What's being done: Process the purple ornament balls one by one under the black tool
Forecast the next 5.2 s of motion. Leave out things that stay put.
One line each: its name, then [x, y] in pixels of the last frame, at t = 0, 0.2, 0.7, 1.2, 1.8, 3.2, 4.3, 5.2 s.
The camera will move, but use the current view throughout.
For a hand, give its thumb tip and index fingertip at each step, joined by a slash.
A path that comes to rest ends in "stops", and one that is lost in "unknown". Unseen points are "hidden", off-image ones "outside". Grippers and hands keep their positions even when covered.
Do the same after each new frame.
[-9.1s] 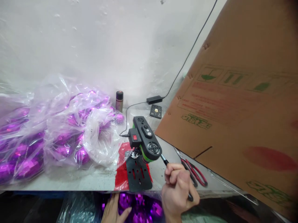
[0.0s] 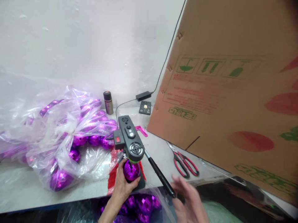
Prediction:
purple faceted ornament ball: [106, 142] [106, 142] [106, 142] [106, 142] [106, 142] [106, 142] [106, 142] [103, 164]
left hand: [136, 177]/[126, 160] [137, 177]/[126, 160] [138, 178]/[127, 161] [137, 178]/[127, 161] [137, 177]/[127, 160] [138, 176]/[129, 159] [119, 204]/[117, 209] [98, 160]/[103, 158]

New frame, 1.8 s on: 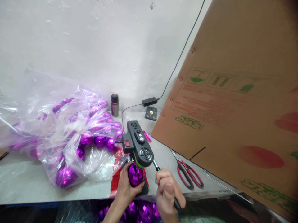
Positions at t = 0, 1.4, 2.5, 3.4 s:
purple faceted ornament ball: [111, 144] [111, 144] [111, 144] [107, 165]
black drill press lever handle: [168, 188] [172, 178] [171, 185] [172, 180]
left hand: [139, 182]/[130, 164] [140, 181]/[132, 163] [121, 208]/[118, 213] [103, 160]/[106, 159]
right hand: [167, 181]/[159, 194] [167, 168]/[161, 186] [166, 175]/[161, 191] [168, 166]/[163, 189]

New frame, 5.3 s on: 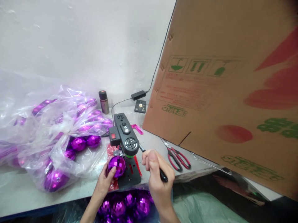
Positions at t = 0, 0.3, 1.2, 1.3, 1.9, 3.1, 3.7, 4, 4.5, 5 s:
purple faceted ornament ball: [117, 167] [122, 167] [125, 167] [128, 165] [127, 166] [126, 166] [125, 166] [125, 165] [124, 170] hidden
black drill press lever handle: [155, 166] [155, 166] [155, 168] [156, 168] [155, 173] [153, 174] [153, 169] [150, 172] [156, 164] [151, 167]
left hand: [115, 165]/[115, 160] [125, 170]/[118, 157] [128, 171]/[123, 156] [129, 172]/[125, 156] [132, 173]/[126, 156] [133, 173]/[127, 156] [135, 175]/[129, 156] [135, 175]/[128, 156] [134, 181]/[127, 159] unknown
right hand: [151, 152]/[147, 172] [151, 154]/[147, 174] [152, 155]/[147, 175] [152, 155]/[147, 175] [152, 164]/[147, 179] [154, 165]/[146, 180] [155, 163]/[151, 178] [152, 171]/[145, 183] [151, 152]/[151, 174] [152, 159]/[148, 178]

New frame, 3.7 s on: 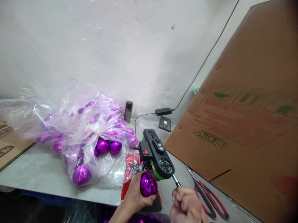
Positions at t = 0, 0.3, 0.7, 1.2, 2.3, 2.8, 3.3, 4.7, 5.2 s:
purple faceted ornament ball: [115, 147] [115, 147] [115, 147] [115, 147] [138, 183] [144, 191] [146, 187] stops
black drill press lever handle: [189, 203] [183, 204] [200, 199] [191, 200] [200, 201] [200, 203] [201, 205] [192, 209] [183, 210]
left hand: [152, 199]/[146, 173] [152, 199]/[146, 173] [151, 206]/[145, 177] unknown
right hand: [194, 196]/[184, 212] [188, 205]/[174, 215] [195, 183]/[189, 208] [195, 191]/[185, 212] [197, 182]/[190, 210] [195, 185]/[190, 211] [195, 187]/[189, 211] [195, 199]/[181, 215] [190, 204]/[174, 215]

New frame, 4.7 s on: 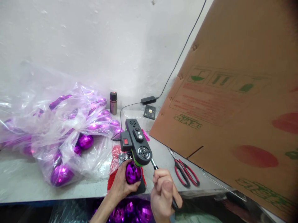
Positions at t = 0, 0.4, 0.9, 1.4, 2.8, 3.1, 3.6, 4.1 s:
purple faceted ornament ball: [86, 141] [86, 141] [86, 141] [86, 141] [128, 174] [131, 176] [133, 173] [134, 174]
black drill press lever handle: [166, 188] [159, 190] [171, 177] [166, 184] [171, 182] [171, 183] [171, 186] [169, 187]
left hand: [136, 181]/[131, 161] [136, 181]/[131, 161] [136, 182]/[130, 161] [104, 193]/[105, 183] [130, 181]/[124, 161] [131, 184]/[127, 163] [135, 182]/[129, 161] [136, 182]/[133, 163]
right hand: [168, 179]/[157, 194] [165, 183]/[152, 195] [167, 164]/[161, 186] [167, 172]/[159, 192] [167, 167]/[162, 189] [167, 169]/[161, 191] [167, 171]/[160, 190] [169, 175]/[159, 194]

